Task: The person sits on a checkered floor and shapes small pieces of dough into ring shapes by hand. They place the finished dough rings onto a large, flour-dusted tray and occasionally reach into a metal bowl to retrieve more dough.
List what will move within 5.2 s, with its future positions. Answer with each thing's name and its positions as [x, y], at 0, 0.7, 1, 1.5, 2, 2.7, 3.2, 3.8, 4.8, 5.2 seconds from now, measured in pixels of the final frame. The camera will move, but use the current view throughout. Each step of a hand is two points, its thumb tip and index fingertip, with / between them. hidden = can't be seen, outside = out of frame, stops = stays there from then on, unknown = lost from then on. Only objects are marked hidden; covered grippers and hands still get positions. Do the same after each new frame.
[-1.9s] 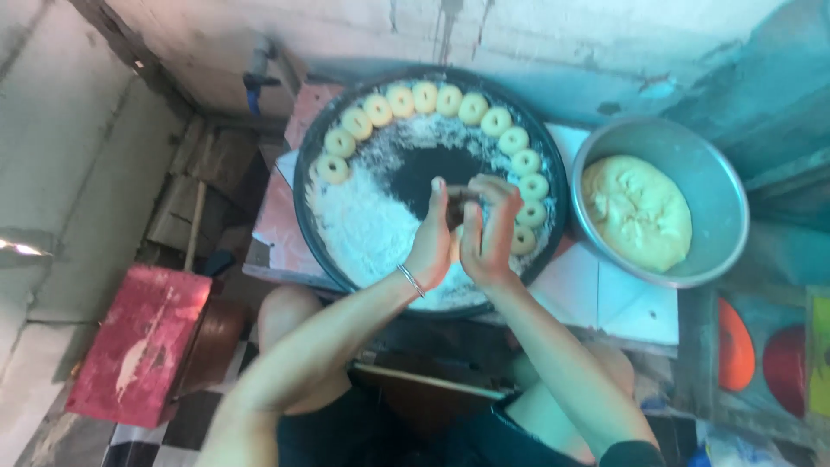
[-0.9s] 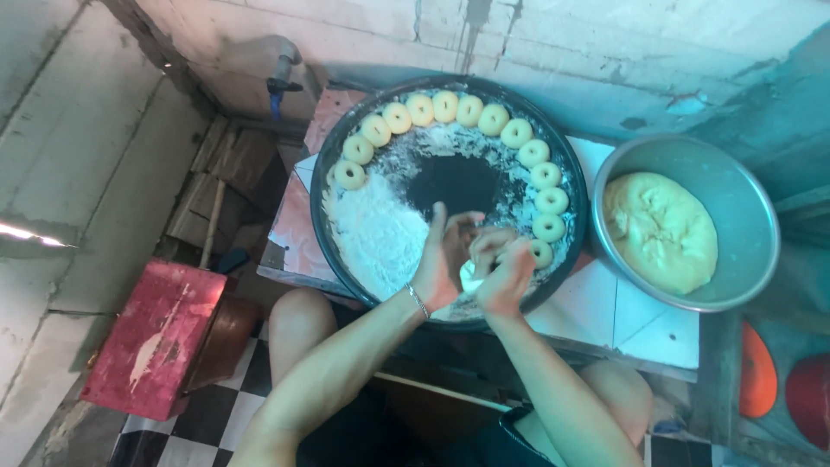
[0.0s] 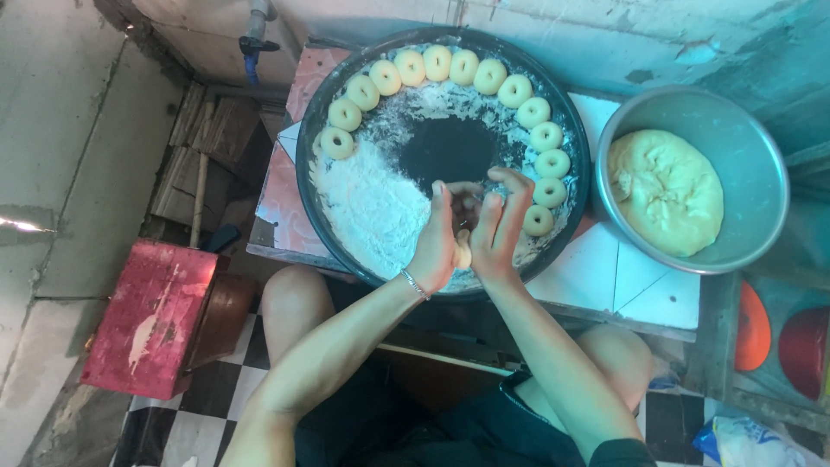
small dough ball: [463, 254] [455, 254] [463, 260] [453, 253] [450, 264] [448, 256] [455, 255] [461, 263] stops
left hand: [435, 185]/[477, 186] [426, 184]/[470, 199] [433, 184]/[479, 196] [415, 181]/[467, 194] [421, 184]/[474, 205] [417, 179]/[469, 196] [437, 194]/[470, 187] [449, 192]/[486, 198] [427, 190]/[472, 199] [444, 197]/[484, 220]
right hand: [498, 198]/[493, 174] [480, 200]/[478, 180] [524, 224]/[472, 225] [474, 257]/[444, 229] [464, 219]/[458, 196] [460, 232]/[461, 201] [469, 215]/[476, 196] [488, 227]/[485, 198] [520, 232]/[467, 235] [508, 209]/[489, 199]

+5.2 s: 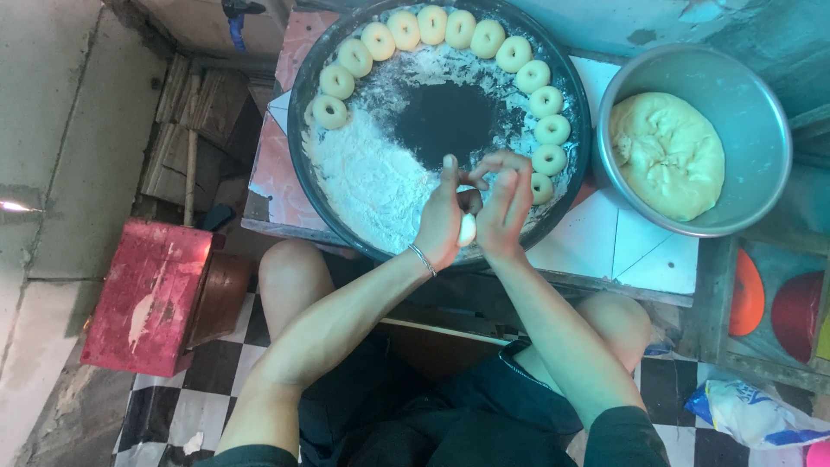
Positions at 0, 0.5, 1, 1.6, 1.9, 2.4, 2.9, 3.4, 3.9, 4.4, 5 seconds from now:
small dough ball: [467, 230] [425, 185] [390, 146] [407, 150] [431, 168] [439, 188] [449, 209] [459, 231] [473, 229] [458, 223] [443, 217]
left hand: [445, 162]/[485, 186] [465, 170]/[492, 172] [384, 129]/[379, 106] [405, 138]/[405, 116] [434, 146]/[435, 134] [456, 157]/[487, 166] [436, 158]/[473, 167] [443, 161]/[484, 174] [454, 161]/[501, 175] [421, 146]/[473, 151] [425, 162]/[458, 176]
right hand: [511, 170]/[491, 161] [502, 166]/[498, 141] [409, 217]/[405, 199] [457, 197]/[441, 159] [456, 197]/[439, 162] [466, 191]/[457, 178] [476, 204]/[457, 181] [491, 176]/[488, 149] [529, 195]/[492, 176] [526, 186]/[458, 194] [465, 197]/[445, 165]

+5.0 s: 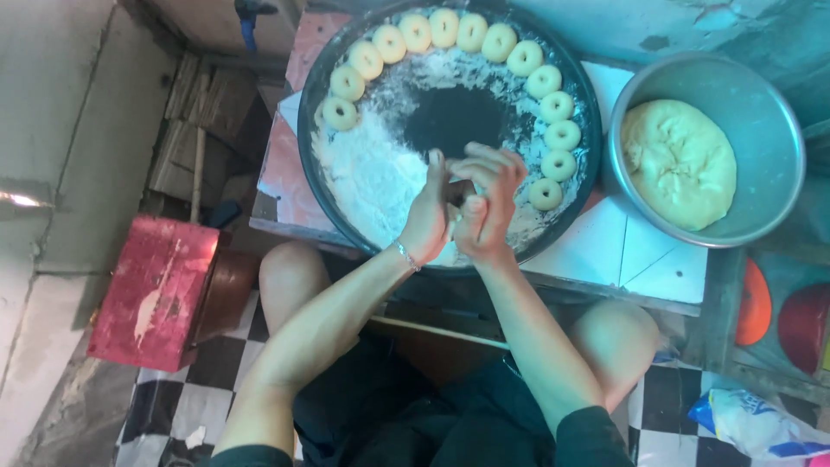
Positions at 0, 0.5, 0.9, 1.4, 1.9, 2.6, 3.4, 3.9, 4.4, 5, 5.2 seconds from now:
small dough ball: [451, 223] [464, 233] [457, 234] [450, 230] [463, 227] [454, 223] [453, 230] [448, 221] [460, 241] stops
left hand: [434, 167]/[466, 182] [444, 162]/[477, 168] [419, 152]/[467, 165] [427, 150]/[467, 159] [448, 171]/[482, 173] [431, 161]/[475, 169] [418, 158]/[469, 168] [424, 149]/[474, 159] [443, 158]/[481, 171] [431, 156]/[481, 172] [442, 159]/[479, 167]
right hand: [476, 205]/[456, 172] [537, 192]/[475, 173] [496, 229]/[446, 206] [503, 192]/[463, 174] [508, 204]/[477, 169] [478, 200]/[464, 164] [489, 229]/[446, 195] [463, 177]/[464, 165] [518, 198]/[470, 185] [528, 224]/[458, 211] [483, 193]/[467, 162]

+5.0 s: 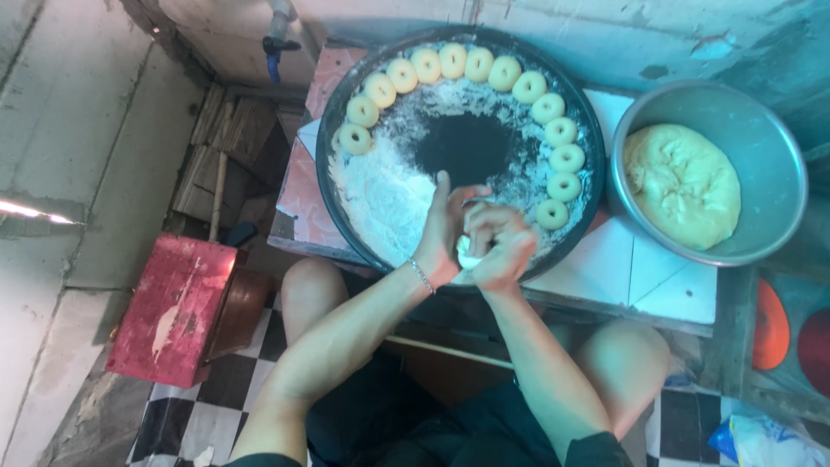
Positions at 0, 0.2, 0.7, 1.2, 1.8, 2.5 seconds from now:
left hand: [441, 175]/[489, 191] [452, 179]/[487, 186] [452, 174]/[490, 191] [429, 179]/[480, 186] [433, 173]/[479, 186] [429, 176]/[471, 170]
right hand: [534, 240]/[467, 227] [491, 209]/[476, 180] [538, 230]/[471, 223] [521, 237]/[465, 232] [483, 239]/[449, 215] [529, 237]/[471, 208]

